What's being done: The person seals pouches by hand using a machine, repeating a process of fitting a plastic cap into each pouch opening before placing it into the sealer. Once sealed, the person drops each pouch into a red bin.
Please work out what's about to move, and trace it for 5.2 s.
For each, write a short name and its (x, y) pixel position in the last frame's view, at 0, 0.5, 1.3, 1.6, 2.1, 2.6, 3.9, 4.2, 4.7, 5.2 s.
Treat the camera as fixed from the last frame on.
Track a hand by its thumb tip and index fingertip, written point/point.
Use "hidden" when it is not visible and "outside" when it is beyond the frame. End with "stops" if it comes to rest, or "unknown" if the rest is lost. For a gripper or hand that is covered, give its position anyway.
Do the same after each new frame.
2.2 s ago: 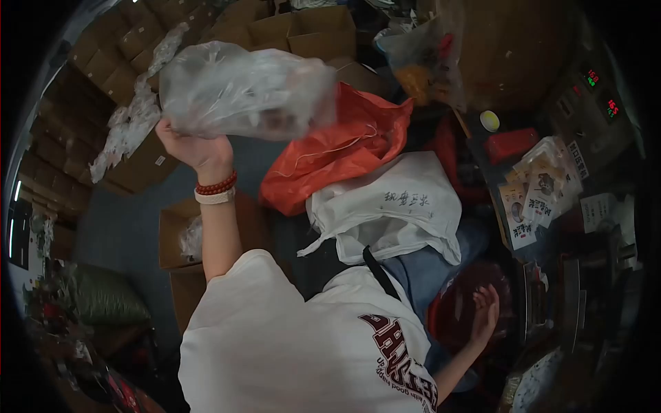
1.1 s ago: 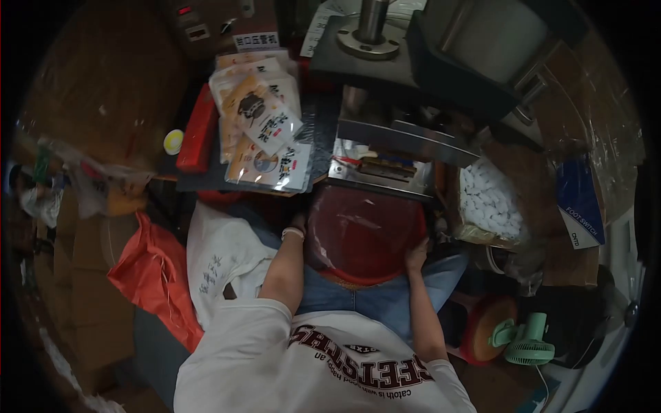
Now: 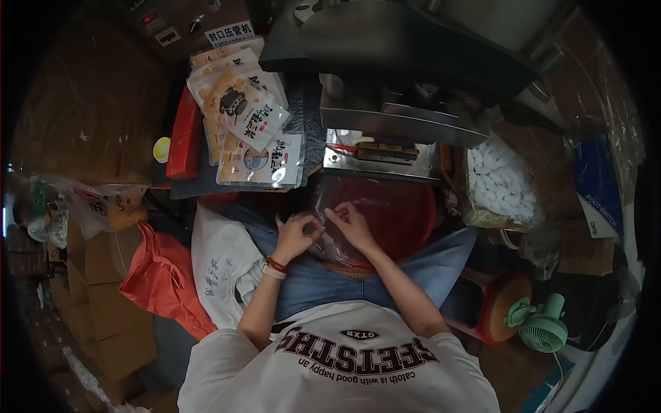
clear plastic liner bag: (343, 221) (336, 224) (336, 217) (359, 217) (367, 222) (371, 219) (364, 213) stops
left hand: (320, 229)/(313, 225) (310, 210)/(312, 212) (326, 199)/(320, 182) (332, 182)/(330, 175) (327, 205)/(324, 185) (313, 176)/(312, 171) (245, 217)/(240, 207) (238, 296)/(241, 287) (229, 245)/(223, 232) (222, 241)/(213, 233)
right hand: (331, 210)/(336, 208) (318, 207)/(320, 213) (332, 251)/(327, 246) (373, 269)/(365, 258) (442, 192)/(440, 184) (438, 189)/(436, 184) (358, 280)/(352, 268) (266, 291)/(250, 289) (258, 270)/(258, 265) (261, 261)/(256, 257)

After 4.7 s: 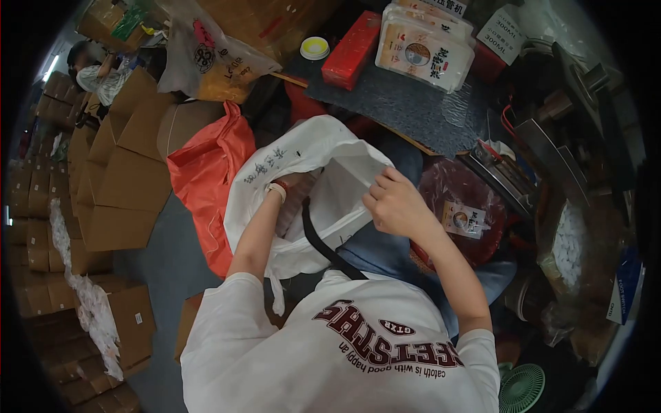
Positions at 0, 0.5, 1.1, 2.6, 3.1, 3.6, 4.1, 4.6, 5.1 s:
white woven sack: (305, 196) (309, 194) (306, 185) (331, 210) (331, 210) (331, 210) (331, 210) (309, 193) (319, 187)
stack of printed pouches: hidden hidden (317, 211) (405, 185) (407, 103) (404, 101) (417, 68) (422, 65) (422, 65)
left hand: (305, 175)/(303, 161) (297, 169)/(290, 156) (305, 202)/(313, 196) (403, 169)/(401, 150) (419, 102)/(402, 77) (385, 92)/(400, 76) (401, 67)/(405, 49) (285, 149)/(287, 143) (318, 156)/(313, 145)
right hand: (374, 209)/(377, 205) (375, 202)/(377, 197) (365, 220)/(366, 200) unknown

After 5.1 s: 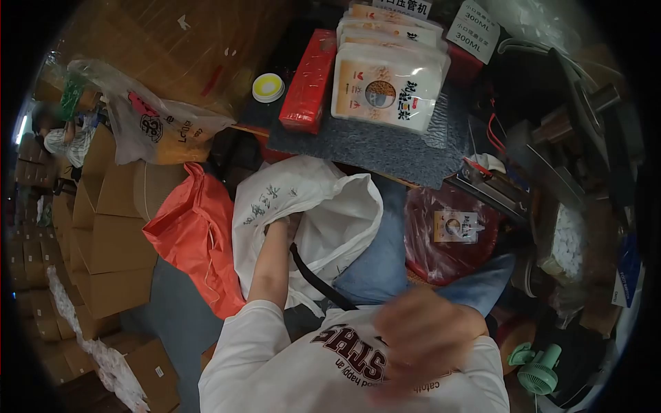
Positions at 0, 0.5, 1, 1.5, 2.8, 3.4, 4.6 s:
white woven sack: (305, 225) (299, 224) (319, 243) stops
stack of printed pouches: hidden hidden (303, 257) (421, 282) (421, 181) (379, 127) (395, 83)
left hand: (296, 191)/(289, 180) (289, 210)/(281, 200) (289, 264)/(295, 264) (381, 310)/(386, 290) (396, 185)/(388, 150) (358, 132)/(350, 92) (384, 89)/(387, 50)
right hand: (380, 369)/(369, 379) outside outside (459, 326)/(450, 277) (617, 302)/(612, 306) (403, 146)/(406, 83) unknown

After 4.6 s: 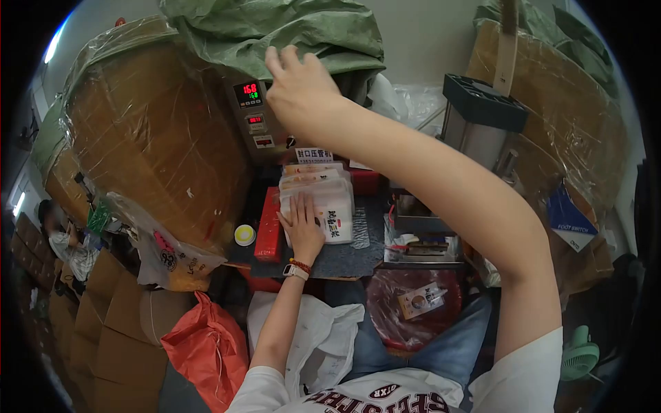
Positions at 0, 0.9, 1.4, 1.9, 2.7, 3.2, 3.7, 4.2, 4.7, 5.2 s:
stack of printed pouches: (320, 215) (318, 219) (318, 219) (318, 219) (318, 219) (321, 223) (322, 223) (335, 223) (341, 234) (341, 234)
green tarp cover: (284, 36) (324, 44) (313, 54) (303, 38) (351, 83) hidden hidden hidden hidden hidden
printed drink pouch: hidden hidden hidden hidden hidden hidden hidden (336, 228) (349, 265) (398, 279)
white plastic spout cap: hidden hidden hidden hidden hidden hidden hidden hidden (476, 281) (444, 288)
left hand: (316, 221)/(308, 195) (260, 28)/(219, 0) (244, 46)/(235, 30) (197, 75)/(195, 69) (332, 229)/(339, 212) (349, 221)/(330, 196) (310, 196)/(279, 190) (321, 205)/(293, 191) (356, 286)/(357, 263) (385, 299)/(401, 280)
right hand: (290, 106)/(284, 90) (383, 54)/(382, 55) (382, 68)/(382, 70) (404, 58)/(404, 59) (469, 356)/(443, 352) (490, 247)/(493, 236) (488, 243)/(491, 235) (488, 245)/(491, 236) (476, 284)/(476, 278) (441, 294)/(445, 277)

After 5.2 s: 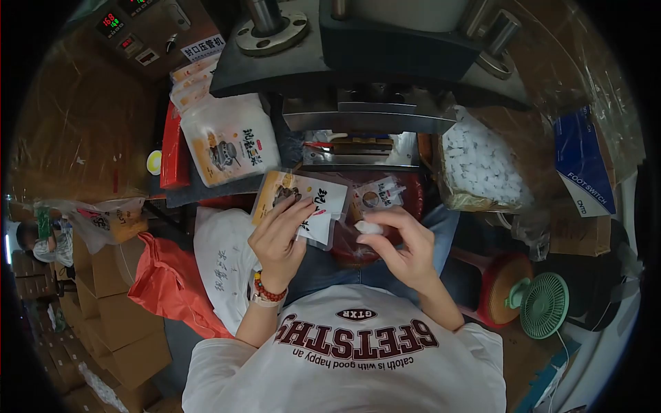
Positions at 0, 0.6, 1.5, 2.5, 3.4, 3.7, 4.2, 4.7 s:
printed drink pouch: (299, 206) (360, 199) (364, 181) hidden hidden hidden hidden hidden
printed drink pouch: hidden hidden (273, 190) (365, 191) (363, 167) hidden hidden hidden
printed drink pouch: hidden hidden hidden hidden (312, 194) (364, 201) (364, 170) (364, 170)
printed drink pouch: hidden hidden hidden hidden hidden hidden (235, 152) (299, 193)
white plastic spout cap: (368, 227) (364, 145) hidden hidden hidden hidden hidden hidden
white plastic spout cap: hidden hidden (458, 158) (372, 135) (366, 137) hidden hidden hidden
white plastic spout cap: hidden hidden hidden hidden (350, 208) (367, 148) (366, 144) (365, 140)
left hand: (291, 230)/(309, 205) (358, 177)/(361, 186) (277, 212)/(289, 189) (361, 164)/(365, 165) (302, 224)/(318, 205) (360, 186)/(361, 191) (296, 172)/(256, 134) (293, 220)/(308, 200)
right hand: (362, 235)/(369, 211) (457, 173)/(470, 148) (461, 172)/(460, 157) (466, 159)/(474, 139) (348, 236)/(347, 211) (426, 175)/(438, 151) (456, 164)/(456, 150) (356, 215)/(353, 196)

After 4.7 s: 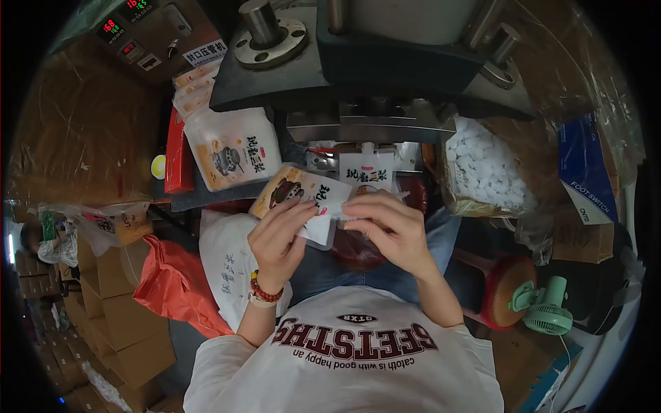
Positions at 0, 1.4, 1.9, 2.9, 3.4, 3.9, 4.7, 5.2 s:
printed drink pouch: (302, 202) (367, 175) hidden hidden hidden hidden hidden hidden
printed drink pouch: hidden (308, 204) (367, 190) hidden hidden hidden hidden hidden
printed drink pouch: hidden hidden hidden (324, 218) (368, 193) (366, 187) hidden hidden
printed drink pouch: hidden hidden hidden hidden hidden (261, 192) (371, 193) (369, 186)
white plastic spout cap: (344, 218) (369, 148) hidden hidden hidden hidden hidden hidden
left hand: (296, 227)/(311, 208) (307, 231)/(324, 213) (362, 161)/(366, 164) (317, 233)/(335, 214) (358, 159)/(366, 165) (263, 216)/(276, 193) (364, 163)/(369, 167) (260, 209)/(267, 181)
right hand: (358, 224)/(355, 205) (349, 237)/(346, 225) (467, 165)/(474, 153) (368, 232)/(354, 213) (455, 164)/(460, 154) (391, 216)/(390, 192) (462, 164)/(467, 150) (465, 169)/(476, 149)

